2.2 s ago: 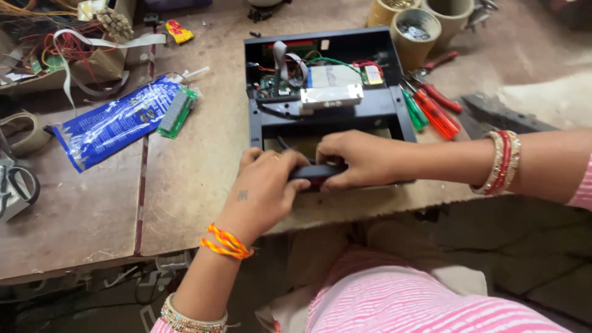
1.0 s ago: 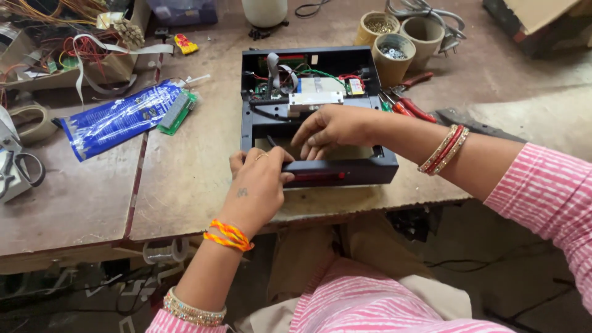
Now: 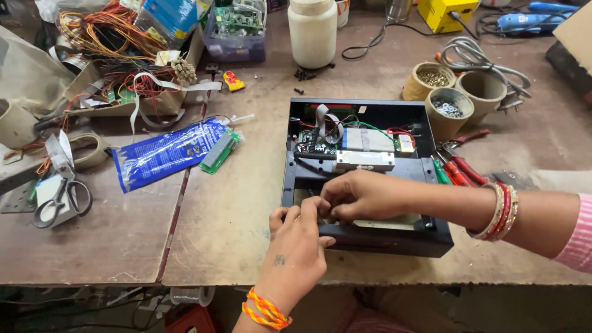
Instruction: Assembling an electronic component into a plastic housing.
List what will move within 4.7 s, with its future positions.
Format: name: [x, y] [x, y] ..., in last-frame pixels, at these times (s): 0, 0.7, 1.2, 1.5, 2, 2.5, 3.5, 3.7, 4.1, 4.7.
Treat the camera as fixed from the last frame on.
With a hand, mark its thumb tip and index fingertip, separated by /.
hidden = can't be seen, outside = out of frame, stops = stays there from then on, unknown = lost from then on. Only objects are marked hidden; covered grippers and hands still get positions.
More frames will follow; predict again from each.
left hand: [327, 237]/[322, 205] [321, 236]/[322, 210] [323, 236]/[320, 207] [327, 240]/[322, 199] [330, 242]/[324, 197] [332, 242]/[313, 179] [329, 239]/[321, 195] [330, 240]/[321, 195] [329, 239]/[319, 194] [331, 239]/[318, 205]
right hand: [337, 216]/[328, 215] [336, 222]/[326, 221] [335, 225]/[327, 226] [336, 225]/[329, 227] [337, 227]/[333, 227] [333, 228]/[331, 229] [335, 225]/[334, 225] [336, 224]/[331, 223] [334, 224]/[328, 224] [327, 223]/[332, 224]

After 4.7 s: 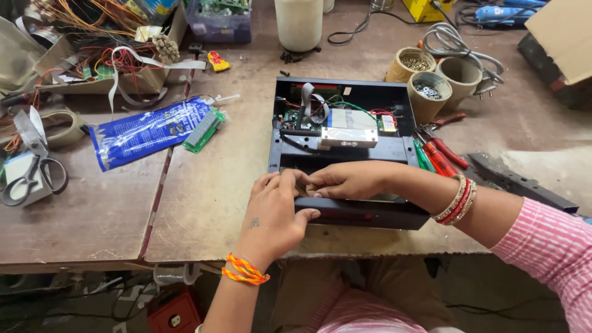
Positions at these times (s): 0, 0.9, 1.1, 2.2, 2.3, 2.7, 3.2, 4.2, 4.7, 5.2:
black open housing with electronics: [346, 151] [348, 153] [346, 152] [342, 152] [343, 152] [343, 145] [348, 140] [348, 136] [340, 137] [337, 138]
red-handled screwdriver: [438, 157] [438, 157] [438, 157] [438, 157] [438, 157] [438, 157] [437, 157] [438, 204] stops
left hand: [317, 212]/[304, 180] [315, 214]/[304, 184] [314, 213]/[304, 187] [312, 214]/[310, 198] [312, 214]/[309, 200] [327, 206]/[322, 197] [343, 207]/[343, 191] [338, 201]/[336, 191] [336, 208]/[329, 197] [333, 201]/[329, 191]
right hand: [313, 199]/[318, 201] [317, 202]/[319, 203] [318, 200]/[314, 202] [348, 203]/[341, 195] [366, 217]/[361, 198] [408, 190]/[408, 165] [450, 175]/[455, 147] [442, 212]/[450, 181] [367, 198]/[367, 177] [375, 204]/[371, 193]

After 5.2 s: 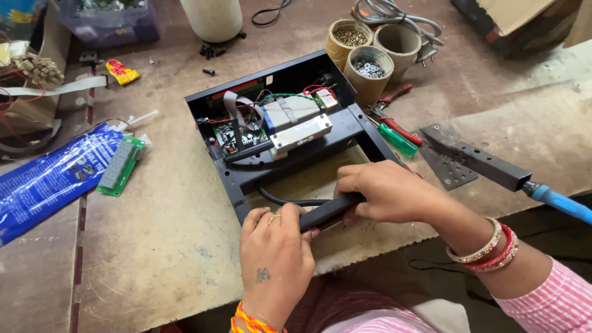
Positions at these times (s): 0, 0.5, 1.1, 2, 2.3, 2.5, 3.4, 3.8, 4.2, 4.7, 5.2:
black open housing with electronics: [298, 150] [301, 152] [305, 153] [317, 155] [316, 156] [316, 156] [316, 158] stops
left hand: [308, 229]/[301, 218] [312, 234]/[305, 221] [321, 237]/[308, 223] [330, 242]/[309, 215] [332, 238]/[317, 201] [347, 234]/[336, 211] [345, 210]/[339, 208] [357, 232]/[348, 214] [361, 228]/[346, 215] [335, 212]/[324, 215] [335, 212]/[330, 197]
right hand: [354, 217]/[347, 205] [355, 226]/[355, 206] [367, 221]/[347, 200] [376, 225]/[366, 200] [379, 223]/[355, 193] [380, 218]/[360, 196] [385, 219]/[365, 196] [383, 225]/[362, 198] [382, 231]/[361, 200] [376, 205]/[362, 200] [373, 202]/[363, 197]

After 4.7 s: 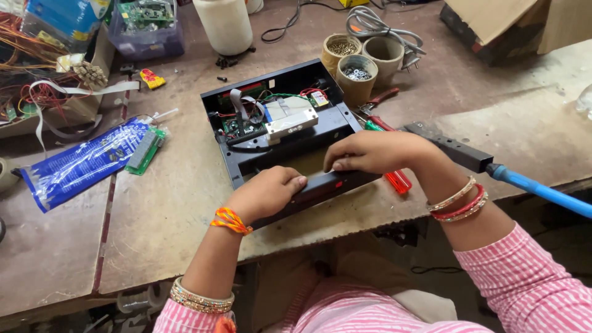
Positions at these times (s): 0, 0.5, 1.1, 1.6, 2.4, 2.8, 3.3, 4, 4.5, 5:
black open housing with electronics: [290, 139] [289, 136] [274, 142] [279, 144] [278, 139] [276, 137] [275, 136] [274, 137] [272, 150] [272, 150]
left hand: [304, 178]/[298, 185] [303, 177]/[302, 169] [263, 206]/[266, 188] [318, 199]/[302, 188] [316, 206]/[302, 194] [323, 199]/[298, 194] [322, 199]/[296, 194] [310, 186]/[294, 190] [289, 191]/[297, 189] [287, 193]/[291, 191]
right hand: [336, 172]/[328, 170] [336, 170]/[330, 169] [318, 183]/[310, 184] [321, 186]/[323, 189] [324, 190]/[322, 193] [323, 189]/[325, 190] [319, 188]/[324, 191] [324, 187]/[323, 188] [320, 187]/[319, 189] [310, 179]/[310, 184]

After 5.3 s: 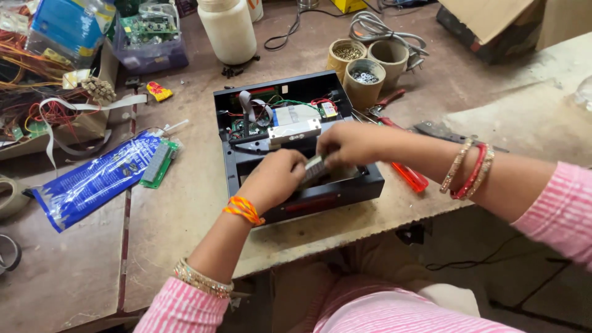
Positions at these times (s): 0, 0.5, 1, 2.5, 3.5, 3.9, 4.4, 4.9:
green seven-segment display board: [313, 170] [271, 145] [204, 105] [292, 162] [296, 154] [299, 153] stops
black-sleeved ribbon cable: hidden [288, 161] [270, 186] [316, 163] [322, 157] [320, 153] [321, 157] [321, 163]
left hand: [302, 169]/[306, 169] [277, 150]/[271, 142] [181, 131]/[172, 133] [311, 170]/[299, 158] [317, 157]/[311, 146] [319, 156]/[311, 144] [321, 158]/[314, 145] [318, 168]/[308, 157]
right hand: [330, 164]/[323, 157] [300, 161]/[284, 151] [290, 173]/[287, 175] [328, 165]/[318, 150] [330, 161]/[321, 149] [329, 162]/[319, 143] [330, 161]/[322, 148] [324, 167]/[321, 159]

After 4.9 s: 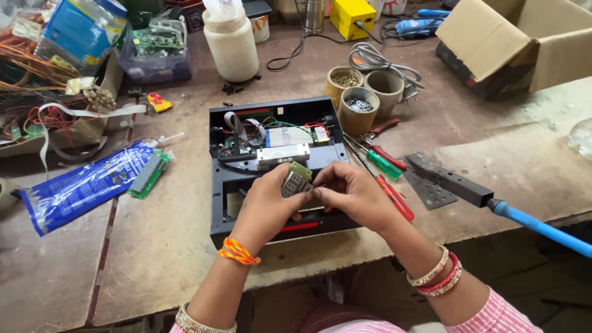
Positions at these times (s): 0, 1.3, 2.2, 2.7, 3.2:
green seven-segment display board: [295, 181] [317, 176] [287, 158] [315, 185] [321, 196]
black-sleeved ribbon cable: [314, 191] [338, 185] [306, 210] [312, 216] [319, 182]
left hand: [310, 196]/[303, 183] [329, 194]/[320, 184] [311, 159]/[292, 146] [313, 194]/[317, 174] [324, 187]/[325, 170]
right hand: [318, 194]/[315, 186] [340, 188]/[334, 174] [378, 177]/[380, 158] [336, 225]/[327, 211] [329, 182]/[330, 169]

